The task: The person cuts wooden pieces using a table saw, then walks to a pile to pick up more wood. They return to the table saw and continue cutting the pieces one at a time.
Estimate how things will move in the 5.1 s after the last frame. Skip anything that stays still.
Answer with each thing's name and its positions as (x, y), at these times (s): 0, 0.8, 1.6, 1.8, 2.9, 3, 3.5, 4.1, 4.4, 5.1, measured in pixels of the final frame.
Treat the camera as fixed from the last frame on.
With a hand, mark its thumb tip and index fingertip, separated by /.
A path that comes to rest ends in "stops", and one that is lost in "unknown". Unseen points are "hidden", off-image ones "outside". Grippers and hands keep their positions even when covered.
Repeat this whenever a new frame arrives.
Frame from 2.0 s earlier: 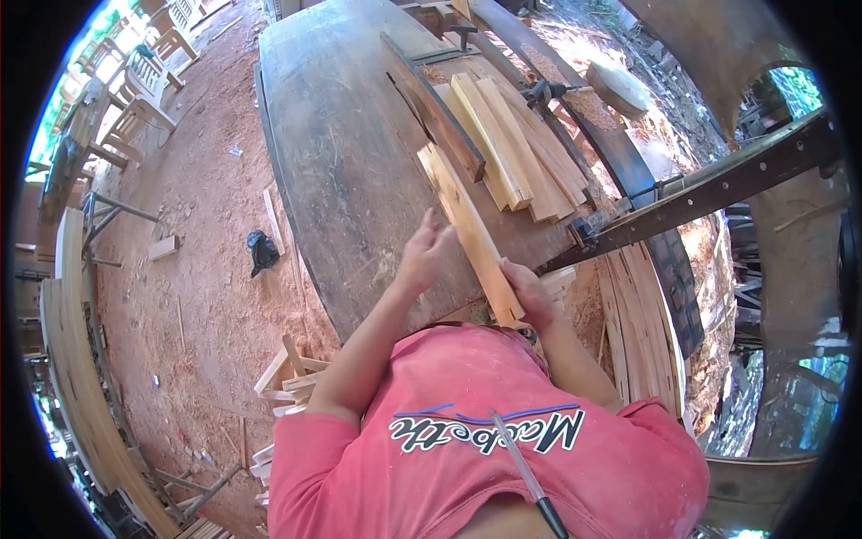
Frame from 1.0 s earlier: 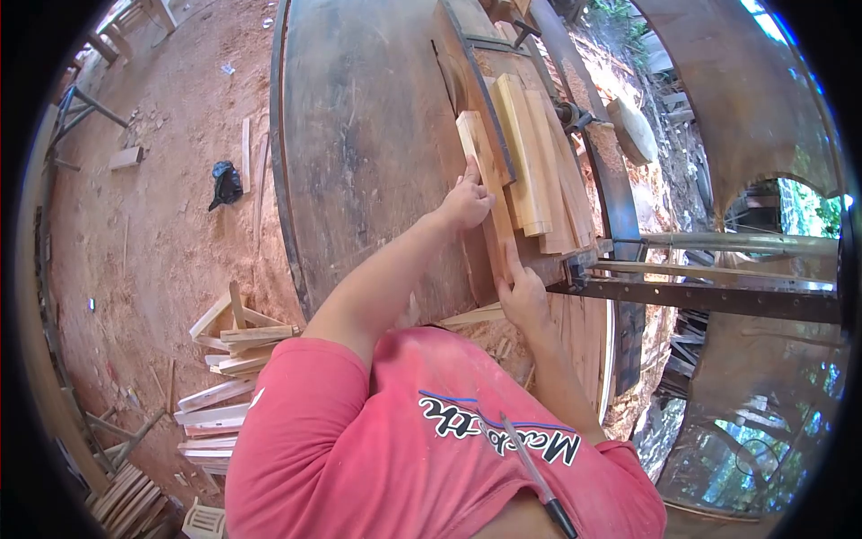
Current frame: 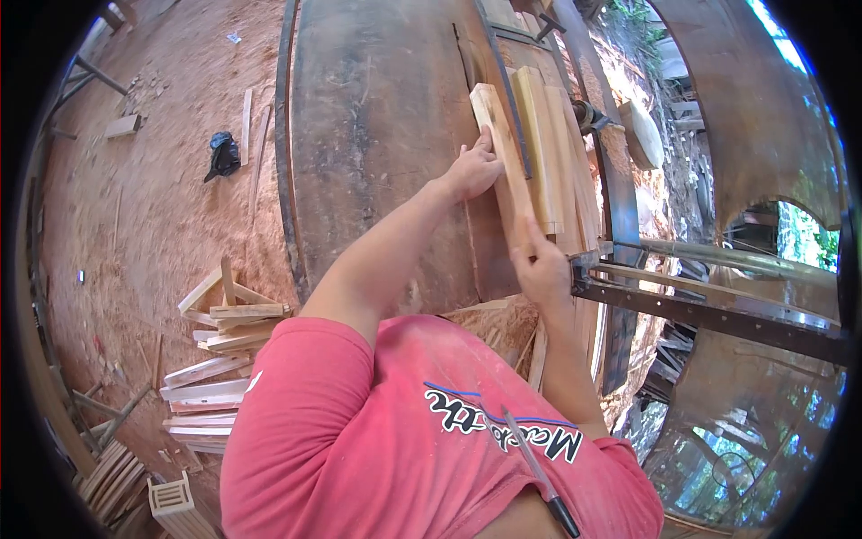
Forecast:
pale wooden slat with dark grain: (505, 168) (536, 80) (517, 167) (526, 206) (503, 191) (502, 183) (499, 167) (513, 162) (533, 127) (535, 62)
left hand: (499, 165)/(499, 169) (517, 105)/(501, 87) (496, 173)/(502, 158) (512, 226)/(522, 210) (510, 206)/(496, 207) (510, 198)/(497, 201) (506, 181)/(495, 185) (506, 165)/(502, 170) (516, 133)/(516, 140) (521, 99)/(492, 74)
right hand: (520, 248)/(534, 215) (597, 53)/(602, 59) (542, 236)/(561, 214) (549, 286)/(568, 260) (509, 282)/(523, 246) (508, 274)/(522, 239) (506, 256)/(519, 220) (538, 237)/(546, 209) (587, 162)/(589, 147) (590, 17)/(590, 29)

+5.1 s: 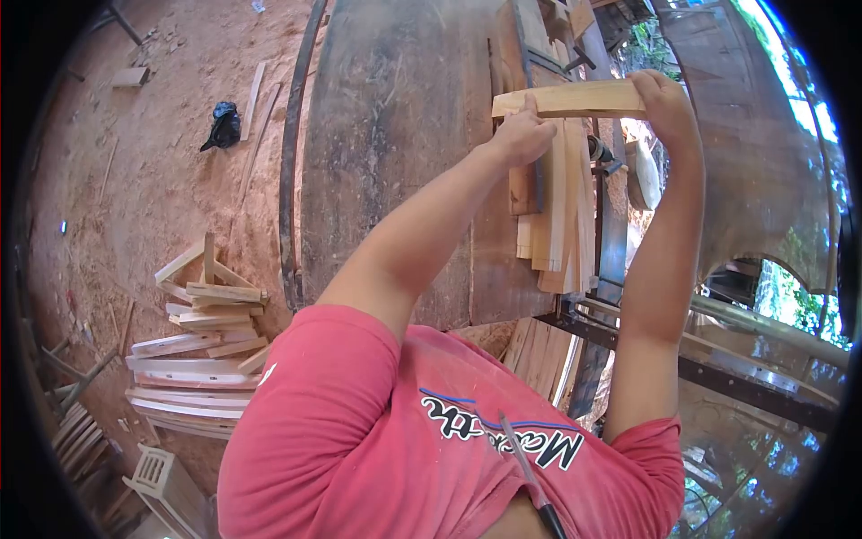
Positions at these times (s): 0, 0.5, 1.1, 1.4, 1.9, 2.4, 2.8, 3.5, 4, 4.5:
pale wooden slat with dark grain: (572, 98) (520, 213) (245, 297) (246, 362) hidden hidden hidden hidden hidden hidden
yellowish wooden slat: (550, 191) (550, 191) (555, 179) (558, 177) (558, 230) (499, 243) (511, 227) (514, 202) (511, 195) (526, 196)
left hand: (549, 131)/(524, 98) (525, 226)/(499, 212) (284, 308)/(277, 306) (246, 344)/(247, 345) (228, 304)/(220, 305) (490, 241)/(472, 235) (510, 231)/(492, 222) (513, 218)/(500, 221) (513, 208)/(503, 210) (518, 197)/(509, 199)
right hand: (640, 71)/(634, 80) (517, 295)/(540, 269) (535, 242)/(557, 228) (538, 225)/(562, 218) (537, 292)/(549, 281) (515, 300)/(493, 298) (493, 312)/(519, 280) (503, 288)/(524, 258) (504, 279)/(523, 249) (534, 269)/(551, 242)

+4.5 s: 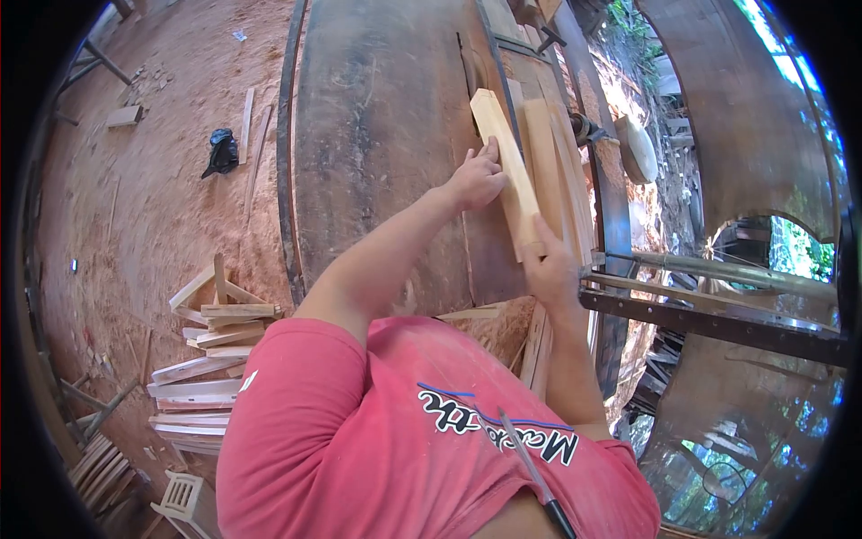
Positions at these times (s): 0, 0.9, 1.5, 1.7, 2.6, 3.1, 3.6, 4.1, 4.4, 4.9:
yellowish wooden slat: (508, 172) (541, 75) (516, 173) (546, 230) (501, 204) (498, 186) (496, 176) (512, 169) (534, 135) (542, 84)
left hand: (502, 177)/(495, 182) (526, 108)/(524, 117) (510, 196)/(507, 180) (532, 243)/(539, 225) (506, 215)/(492, 210) (506, 199)/(494, 201) (503, 189)/(494, 192) (505, 168)/(500, 173) (514, 139)/(512, 143) (520, 108)/(503, 91)
right hand: (527, 242)/(539, 214) (592, 40)/(594, 46) (542, 237)/(555, 218) (599, 288)/(602, 263) (499, 290)/(519, 254) (500, 272)/(517, 237) (499, 261)/(516, 227) (530, 238)/(542, 211) (580, 163)/(582, 151) (597, 58)/(597, 67)

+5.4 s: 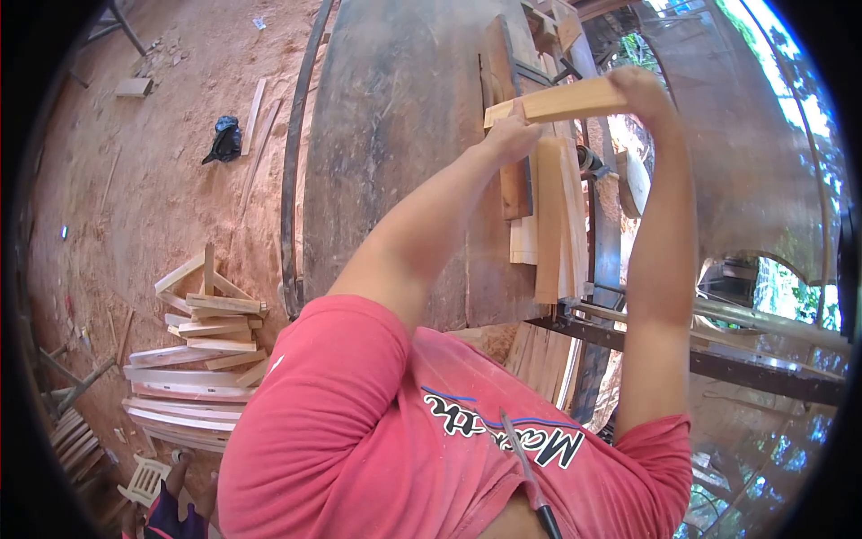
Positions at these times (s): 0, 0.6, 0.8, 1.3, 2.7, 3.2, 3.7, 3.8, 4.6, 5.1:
yellowish wooden slat: (559, 102) (496, 241) (444, 266) (203, 336) hidden hidden hidden hidden hidden hidden
curved tan wooden slat: (548, 218) (548, 218) (548, 218) (548, 218) (480, 262) (486, 263) (499, 245) (498, 244) (504, 211) (504, 202)
left hand: (538, 129)/(517, 103) (501, 271)/(483, 255) (438, 306)/(426, 287) (222, 333)/(213, 328) (329, 248)/(313, 251) (359, 246)/(349, 250) (499, 235)/(488, 213) (498, 236)/(487, 220) (507, 219)/(497, 218) (508, 209)/(495, 208)
right hand: (614, 76)/(614, 82) (479, 322)/(492, 305) (510, 306)/(527, 286) (562, 253)/(583, 254) (489, 323)/(496, 298) (478, 338)/(499, 301) (520, 326)/(531, 299) (524, 323)/(535, 295) (496, 293)/(515, 258) (496, 282)/(514, 248)

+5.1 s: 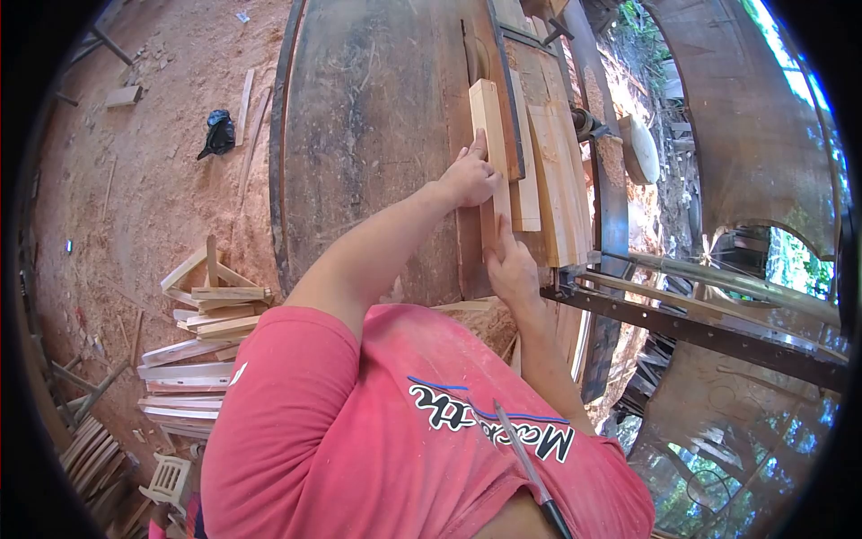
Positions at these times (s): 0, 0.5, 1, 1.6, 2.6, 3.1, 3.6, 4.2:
curved tan wooden slat: (493, 166) (508, 160) (538, 99) (546, 50) (525, 204) (494, 199) (495, 180) (493, 169)
left hand: (499, 174)/(487, 173) (501, 153)/(496, 158) (519, 109)/(503, 89) (525, 80)/(519, 79) (540, 198)/(531, 199) (501, 214)/(483, 212) (501, 192)/(488, 193) (500, 179)/(489, 176)
right hand: (489, 251)/(507, 214) (525, 230)/(538, 200) (600, 96)/(600, 96) (594, 11)/(596, 24) (503, 301)/(522, 278) (493, 290)/(511, 256) (496, 267)/(505, 233) (495, 252)/(505, 217)

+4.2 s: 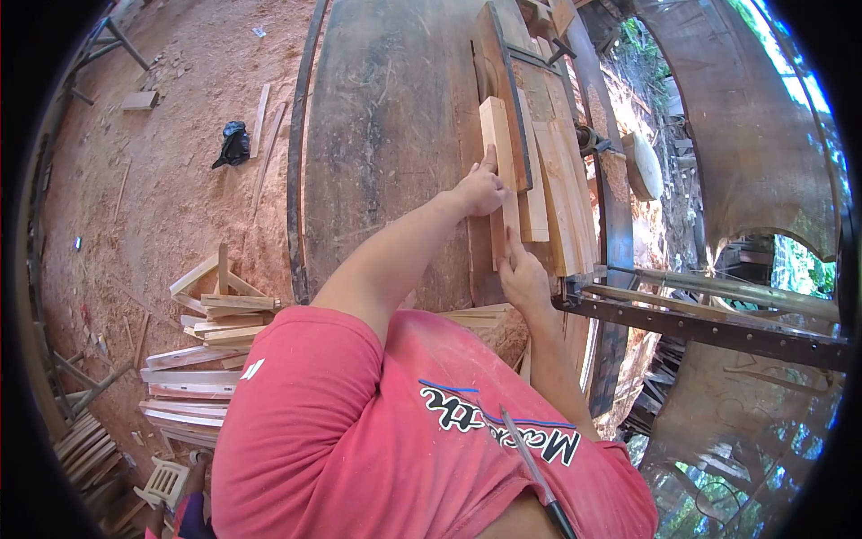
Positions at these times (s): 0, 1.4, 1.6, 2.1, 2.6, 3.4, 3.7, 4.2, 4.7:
curved tan wooden slat: (502, 181) (547, 89) (547, 76) (533, 160) (436, 233) (215, 363) (248, 314) hidden hidden
light cream wooden slat: (533, 167) (533, 167) (533, 167) (533, 167) (533, 167) (533, 167) (537, 171) (592, 248) (504, 238)
left hand: (509, 191)/(499, 188) (530, 112)/(531, 117) (531, 105)/(532, 111) (514, 161)/(502, 134) (459, 270)/(447, 266) (230, 354)/(230, 358) (259, 322)/(253, 325) (271, 228)/(273, 229) (504, 214)/(488, 212)
right hand: (505, 260)/(514, 226) (603, 56)/(607, 69) (597, 31)/(604, 47) (562, 206)/(573, 192) (465, 323)/(471, 296) (554, 233)/(589, 217) (519, 221)/(546, 203) (558, 317)/(540, 281) (522, 286)/(489, 273)

